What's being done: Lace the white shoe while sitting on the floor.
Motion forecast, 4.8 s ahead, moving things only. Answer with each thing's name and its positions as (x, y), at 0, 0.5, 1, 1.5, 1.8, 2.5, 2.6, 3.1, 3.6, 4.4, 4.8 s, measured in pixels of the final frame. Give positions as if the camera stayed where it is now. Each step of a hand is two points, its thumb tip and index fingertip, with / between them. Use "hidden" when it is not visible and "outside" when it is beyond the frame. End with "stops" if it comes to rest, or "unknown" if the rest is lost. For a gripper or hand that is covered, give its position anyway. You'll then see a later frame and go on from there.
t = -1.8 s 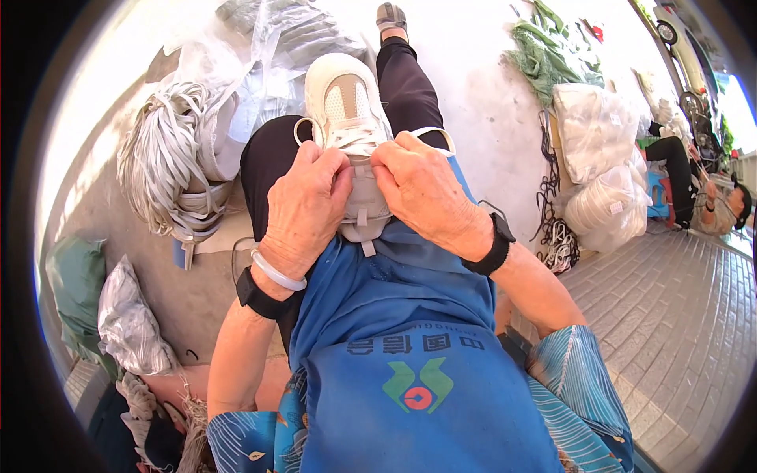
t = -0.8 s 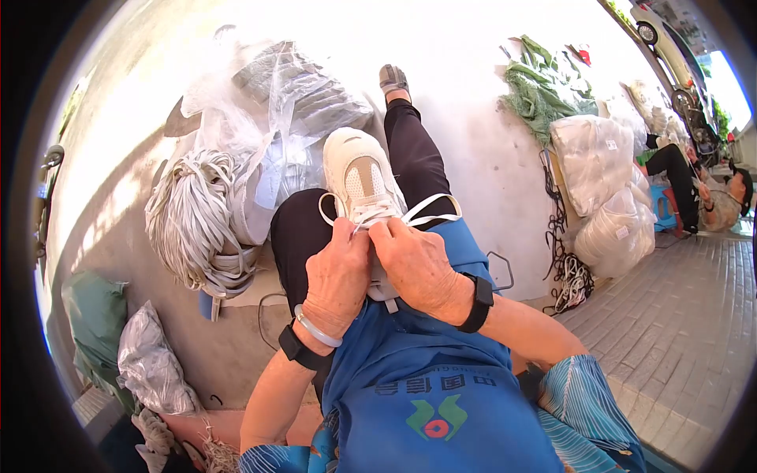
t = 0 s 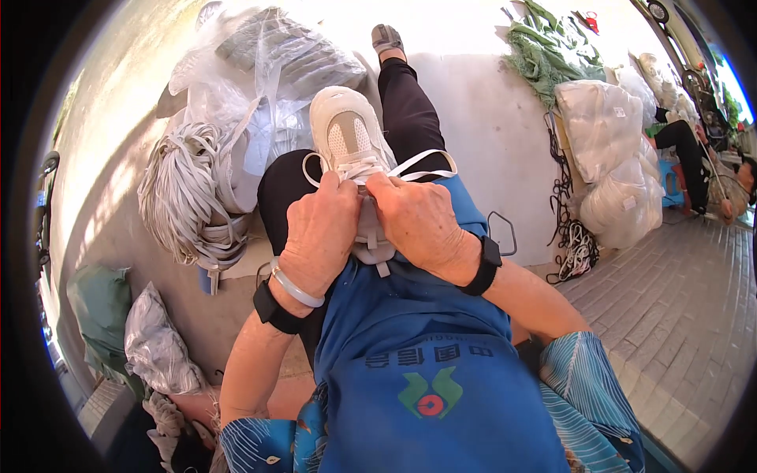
white sneaker: (357, 169) (359, 174) (365, 170) (361, 170) (364, 181) (369, 177) (371, 178) (362, 178) stops
white shoelace: (364, 174) (366, 173) (365, 187) (360, 184) (361, 192) stops
left hand: (356, 199)/(347, 199) (353, 203)/(348, 198) (312, 218)/(314, 227) (316, 181)/(322, 209) (258, 182)/(283, 224) (109, 280)/(111, 278) (107, 297)/(109, 300) (109, 313)/(111, 312) (339, 203)/(331, 194) (328, 210)/(318, 217) (344, 199)/(334, 194)
right hand: (383, 215)/(381, 193) (385, 213)/(382, 200) (361, 265)/(355, 241) (337, 276)/(328, 257) (318, 302)/(315, 280) (573, 110)/(544, 121) (593, 115)/(570, 124) (626, 153)/(609, 154) (387, 199)/(385, 192) (405, 191)/(406, 183) (399, 202)/(399, 195)

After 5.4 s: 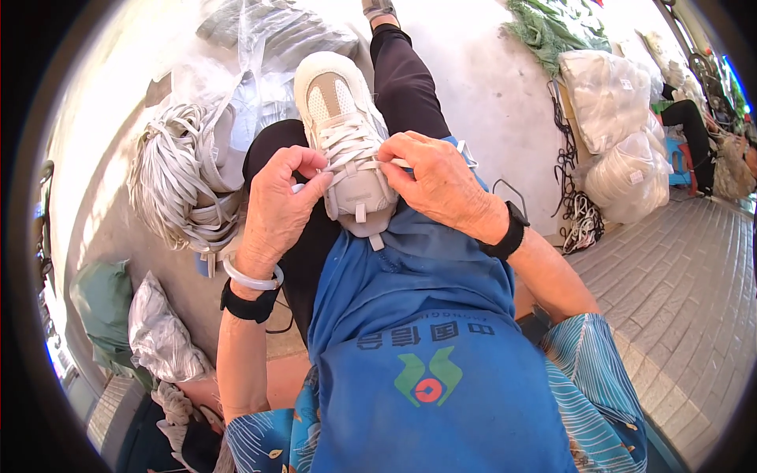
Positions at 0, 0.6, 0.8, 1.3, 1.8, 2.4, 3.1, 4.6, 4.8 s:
white shoelace: (352, 158) (350, 161) (351, 164) (354, 162) (353, 160) (342, 154) (341, 145) (352, 158) (352, 158)
left hand: (326, 177)/(321, 164) (314, 164)/(319, 170) (319, 166)/(325, 172) (332, 168)/(324, 168) (321, 169)/(318, 170) (315, 169)/(316, 169) (341, 162)/(328, 173) (334, 179)/(326, 172) (327, 171)/(323, 168)
right hand: (391, 167)/(388, 162) (389, 173)/(392, 168) (402, 185)/(401, 181) (418, 184)/(415, 178) (404, 190)/(409, 183) (368, 181)/(371, 175) (348, 172)/(348, 166) (397, 188)/(400, 184) (397, 186)/(401, 182)

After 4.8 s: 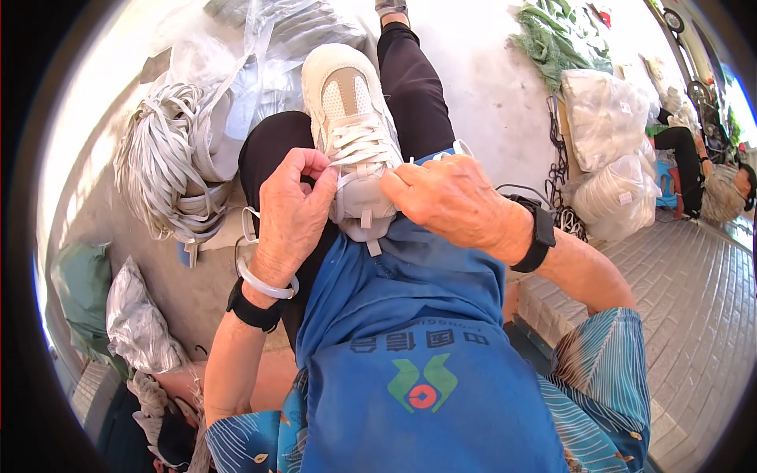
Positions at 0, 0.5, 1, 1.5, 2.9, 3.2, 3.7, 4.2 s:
white shoelace: (360, 158) (359, 158) (364, 164) (360, 161) (359, 161) (361, 160) (359, 158) (346, 148)
left hand: (331, 169)/(326, 166) (327, 172)/(335, 172) (336, 163)/(331, 168) (335, 175)/(325, 174) (341, 192)/(340, 182) (340, 187)/(331, 178) (345, 196)/(344, 185) (314, 175)/(324, 160)
right hand: (404, 193)/(409, 190) (414, 189)/(418, 186) (453, 208)/(440, 193) (414, 194)/(416, 180) (402, 188)/(404, 176) (394, 180)/(397, 167) (381, 183)/(381, 172) (374, 183)/(379, 168)

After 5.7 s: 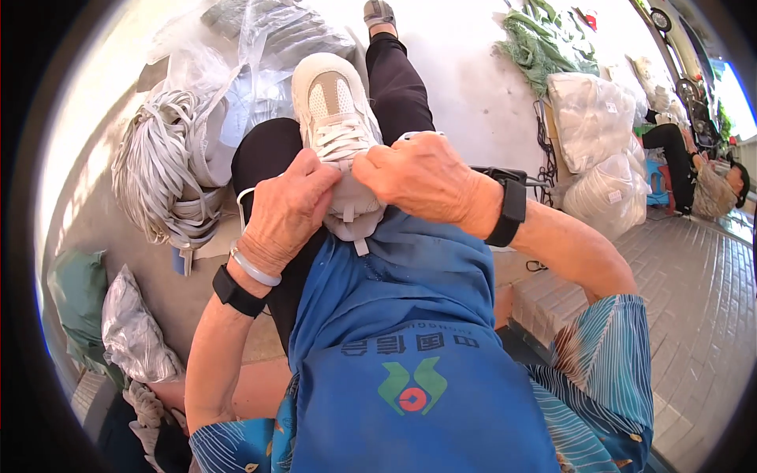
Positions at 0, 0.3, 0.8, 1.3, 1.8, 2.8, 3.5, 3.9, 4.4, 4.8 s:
white shoelace: (343, 151) (349, 158) (351, 157) (347, 157) (347, 151) (349, 154) (349, 151) (353, 149) (353, 138) (355, 143)
left hand: (327, 187)/(337, 175) (300, 176)/(295, 150) (292, 182)/(288, 179) (305, 198)/(305, 206) (295, 185)/(300, 190) (309, 163)/(312, 165) (311, 161)/(308, 165) (322, 186)/(309, 163) (307, 165)/(309, 151) (321, 170)/(328, 160)
right hand: (380, 178)/(378, 171) (413, 176)/(410, 166) (406, 170)/(400, 161) (408, 179)/(400, 166) (400, 159)/(402, 158) (398, 152)/(401, 154) (383, 153)/(389, 150) (383, 183)/(401, 154) (391, 167)/(396, 152) (397, 169)/(396, 153)

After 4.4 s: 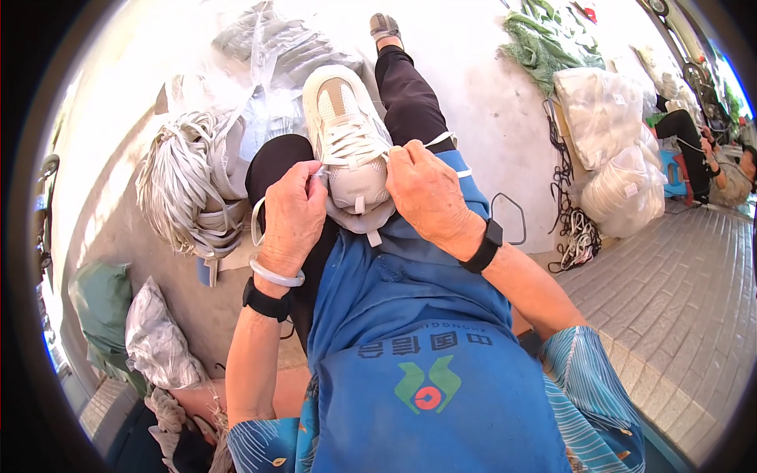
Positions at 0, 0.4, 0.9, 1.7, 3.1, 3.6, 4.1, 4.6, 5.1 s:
white sneaker: (349, 147) (350, 151) (349, 153) (339, 158) (355, 152) stops
white shoelace: (354, 151) (355, 156) (355, 158) (327, 175) (360, 165) (357, 181) (356, 175) stops
left hand: (314, 180)/(315, 168) (327, 183)/(332, 174) (335, 202)/(331, 196) (384, 302)/(377, 293) (329, 308)/(342, 319) (317, 302)/(328, 323) (226, 251)/(236, 273) (239, 277)/(241, 290) (151, 251)/(164, 280)
right hand: (392, 176)/(395, 161) (397, 176)/(394, 162) (390, 187)/(388, 173) (376, 183)/(380, 181) (388, 227)/(382, 238) (365, 215)/(355, 228) (429, 177)/(427, 184) (430, 216)/(426, 210) (431, 207)/(429, 204)

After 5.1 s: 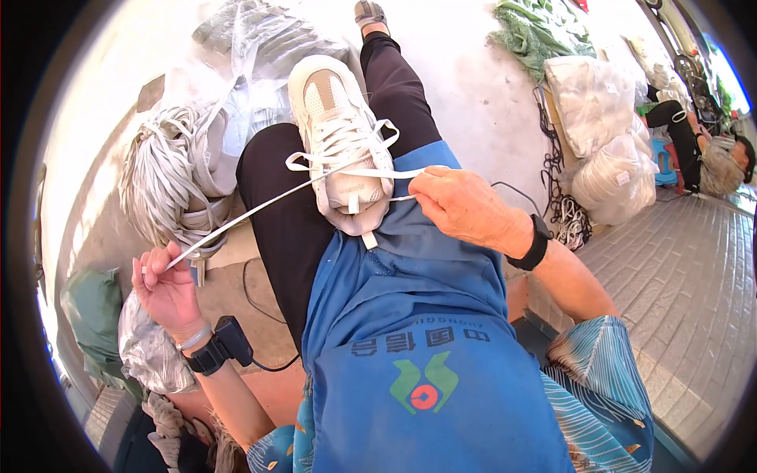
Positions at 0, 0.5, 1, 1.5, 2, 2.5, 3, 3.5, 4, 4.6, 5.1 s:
left hand: (135, 256)/(149, 287) (202, 236)/(204, 269) (203, 233)/(207, 250) (236, 250)/(239, 250) (189, 271)/(192, 276) (181, 267)/(184, 269) (295, 194)/(293, 175) (326, 183)/(318, 176) (334, 175)/(329, 170) (294, 182)/(278, 205) (265, 178)/(251, 183)
right hand: (423, 198)/(421, 194) (502, 103)/(486, 106) (452, 162)/(445, 171) (435, 191)/(432, 192) (482, 182)/(483, 187) (549, 139)/(547, 146) (395, 158)/(393, 145) (376, 166)/(382, 149) (376, 168)/(378, 157) (401, 162)/(401, 154) (423, 142)/(425, 137)

